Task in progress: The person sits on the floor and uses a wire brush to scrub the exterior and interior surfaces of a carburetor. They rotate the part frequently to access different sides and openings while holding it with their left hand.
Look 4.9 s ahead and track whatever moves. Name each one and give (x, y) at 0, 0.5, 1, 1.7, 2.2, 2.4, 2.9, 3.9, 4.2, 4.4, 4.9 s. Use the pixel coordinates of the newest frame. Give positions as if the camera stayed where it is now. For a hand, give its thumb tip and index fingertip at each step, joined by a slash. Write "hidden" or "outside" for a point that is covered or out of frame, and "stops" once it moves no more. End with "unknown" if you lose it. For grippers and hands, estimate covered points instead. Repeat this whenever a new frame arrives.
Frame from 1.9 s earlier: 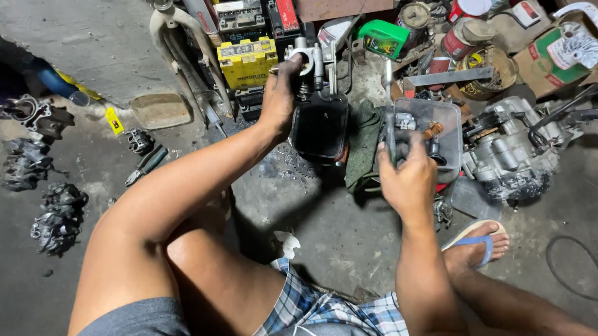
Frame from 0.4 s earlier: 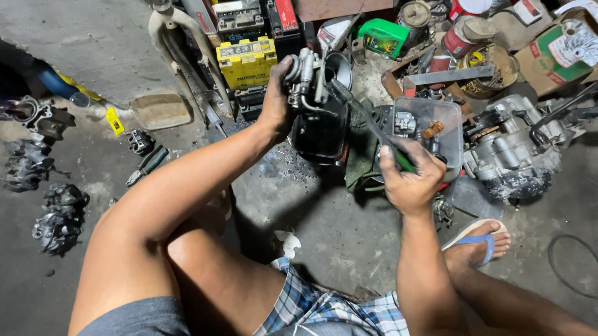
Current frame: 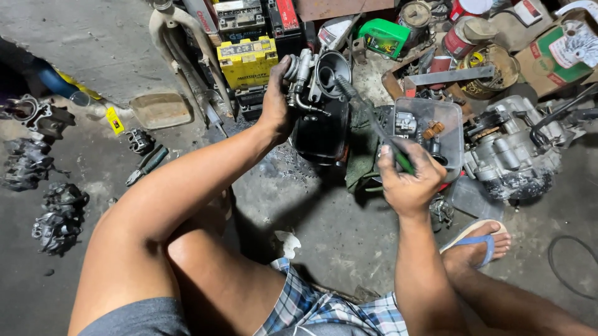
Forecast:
silver metal carburetor: (315, 80) (313, 80) (323, 89) (318, 81) (318, 85) (324, 89) (310, 80) (322, 99) (325, 105) (322, 103) (318, 99)
green-handled wire brush: (376, 125) (367, 130) (390, 115) (361, 138) (352, 144) (350, 157) (379, 121) (374, 125) (378, 137) (383, 134) (368, 127)
left hand: (281, 65)/(295, 56) (278, 63)/(296, 62) (291, 64)/(303, 75) (282, 66)/(296, 60) (287, 65)/(303, 75) (297, 72)/(312, 71) (282, 63)/(293, 58) (308, 77)/(303, 80) (314, 82)/(307, 83) (320, 91)/(297, 80) (327, 120)/(308, 78)
right hand: (387, 151)/(392, 141) (383, 156)/(388, 146) (401, 138)/(400, 134) (371, 148)/(377, 138) (369, 156)/(374, 149) (361, 170)/(366, 161) (391, 142)/(398, 130) (386, 142)/(388, 139) (382, 148)/(387, 145) (392, 148)/(392, 144) (381, 144)/(383, 140)

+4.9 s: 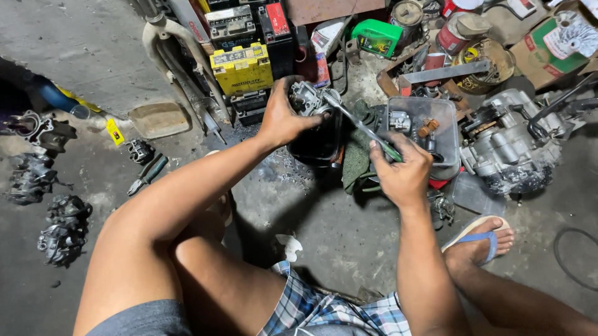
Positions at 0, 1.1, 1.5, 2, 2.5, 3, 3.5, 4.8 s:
silver metal carburetor: (312, 100) (314, 102) (315, 103) (313, 93) (313, 90) (319, 93) (325, 102) (313, 88)
green-handled wire brush: (363, 126) (355, 138) (345, 148) (377, 123) (365, 127) (370, 116) (363, 116) (360, 124)
left hand: (322, 120)/(301, 79) (318, 103)/(293, 78) (316, 107)/(300, 92) (300, 79)/(296, 91) (304, 79)/(297, 92) (312, 80)/(299, 90) (322, 89)/(307, 95) (293, 73)/(308, 88)
right hand: (376, 143)/(377, 139) (361, 148)/(368, 145) (345, 155)/(351, 151) (386, 140)/(386, 135) (372, 146)/(377, 143) (382, 136)/(382, 130) (372, 136)/(377, 132) (375, 141)/(375, 139)

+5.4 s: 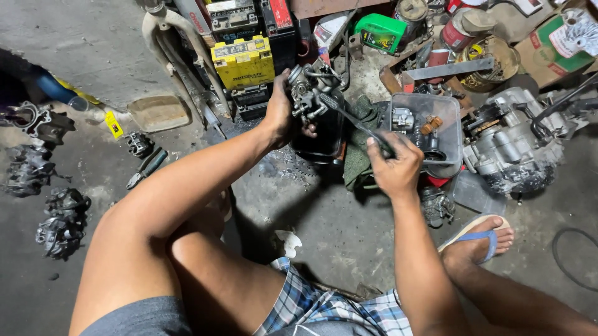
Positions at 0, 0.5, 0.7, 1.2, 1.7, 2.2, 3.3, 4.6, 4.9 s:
silver metal carburetor: (312, 91) (315, 93) (314, 89) (314, 91) (327, 94) (322, 83) (327, 91) (331, 81) (338, 83)
green-handled wire brush: (356, 123) (360, 121) (348, 127) (349, 125) (357, 123) (357, 125) (372, 117) (374, 105) (378, 100)
left hand: (291, 70)/(304, 81) (295, 72)/(312, 86) (292, 70)/(306, 80) (290, 68)/(298, 72) (307, 76)/(316, 75) (303, 68)/(314, 73) (319, 80)/(311, 89) (319, 68)/(315, 83) (325, 70)/(318, 84)
right hand: (371, 138)/(372, 136) (371, 137)/(371, 135) (361, 143)/(363, 140) (363, 144)/(363, 142) (362, 140)/(357, 135) (359, 141)/(357, 136) (380, 135)/(381, 134) (388, 125)/(392, 127) (392, 122)/(394, 123)

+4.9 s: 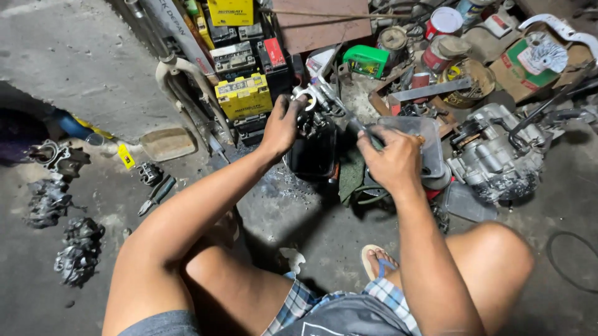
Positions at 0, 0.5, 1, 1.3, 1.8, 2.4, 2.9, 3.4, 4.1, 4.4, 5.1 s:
silver metal carburetor: (316, 105) (319, 111) (337, 123) (339, 129) (329, 115) (312, 111) (308, 117) (296, 119) (286, 118) (291, 119) (291, 118)
green-handled wire brush: (351, 119) (386, 147) (373, 168) (355, 163) (353, 161) (366, 118) (361, 117) (365, 136) (352, 126) (334, 130) (337, 140)
left hand: (303, 95)/(299, 107) (309, 100)/(303, 112) (325, 115)/(314, 127) (336, 115)/(319, 128) (327, 108)/(309, 117) (306, 109)/(304, 120) (301, 119)/(299, 128) (266, 106)/(293, 111) (256, 113)/(280, 111) (261, 115)/(282, 115) (257, 109)/(278, 109)
right hand: (365, 137)/(368, 138) (394, 169)/(398, 160) (385, 183)/(384, 166) (361, 178)/(361, 160) (356, 170)/(361, 160) (380, 134)/(377, 128) (373, 133)/(372, 126) (370, 144)/(370, 138) (365, 144)/(362, 137) (348, 145)/(340, 135) (348, 154)/(344, 145)

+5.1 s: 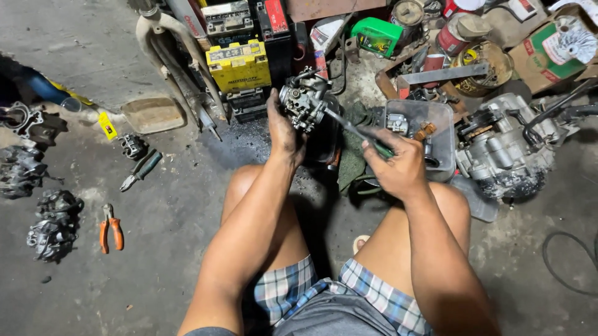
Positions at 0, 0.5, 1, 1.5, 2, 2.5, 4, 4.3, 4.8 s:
silver metal carburetor: (305, 99) (313, 95) (311, 95) (308, 92) (303, 90) (305, 93) (315, 95) (299, 85) (296, 81)
green-handled wire brush: (355, 130) (350, 147) (374, 104) (383, 123) (365, 123) (368, 114) (351, 127) (358, 128) (343, 147)
left hand: (268, 85)/(291, 87) (282, 74)/(312, 81) (281, 75)/(313, 83) (276, 76)/(310, 85) (270, 71)/(303, 73) (280, 79)/(308, 85) (298, 83)/(295, 80) (288, 76)/(284, 74) (269, 81)/(286, 71)
right hand: (366, 146)/(362, 136) (357, 157)/(358, 145) (390, 125)/(388, 111) (389, 132)/(385, 118) (378, 138)/(376, 126) (382, 135)/(380, 123) (362, 142)/(358, 135) (375, 145)/(376, 139) (353, 161)/(357, 152)

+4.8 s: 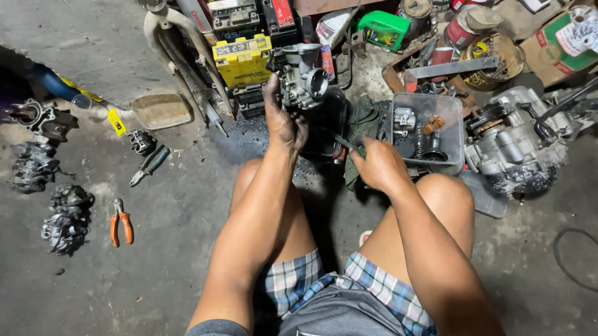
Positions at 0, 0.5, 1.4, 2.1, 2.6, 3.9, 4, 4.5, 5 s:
silver metal carburetor: (298, 77) (295, 78) (293, 77) (298, 80) (290, 79) (306, 84) stops
green-handled wire brush: (345, 143) (363, 117) (345, 126) (344, 132) (339, 132) (356, 113) (354, 114) (344, 117) (350, 115)
left hand: (271, 77)/(287, 67) (273, 80)/(287, 72) (276, 86)/(276, 88) (273, 87)/(276, 95) (273, 81)/(277, 92) (281, 78)/(294, 70) (283, 79)/(291, 68) (303, 86)/(309, 77) (308, 88)/(286, 88)
right hand: (356, 157)/(359, 148) (381, 138)/(379, 131) (364, 145)/(363, 140) (366, 152)/(368, 148) (358, 153)/(358, 145) (372, 139)/(372, 128) (369, 141)/(369, 129) stops

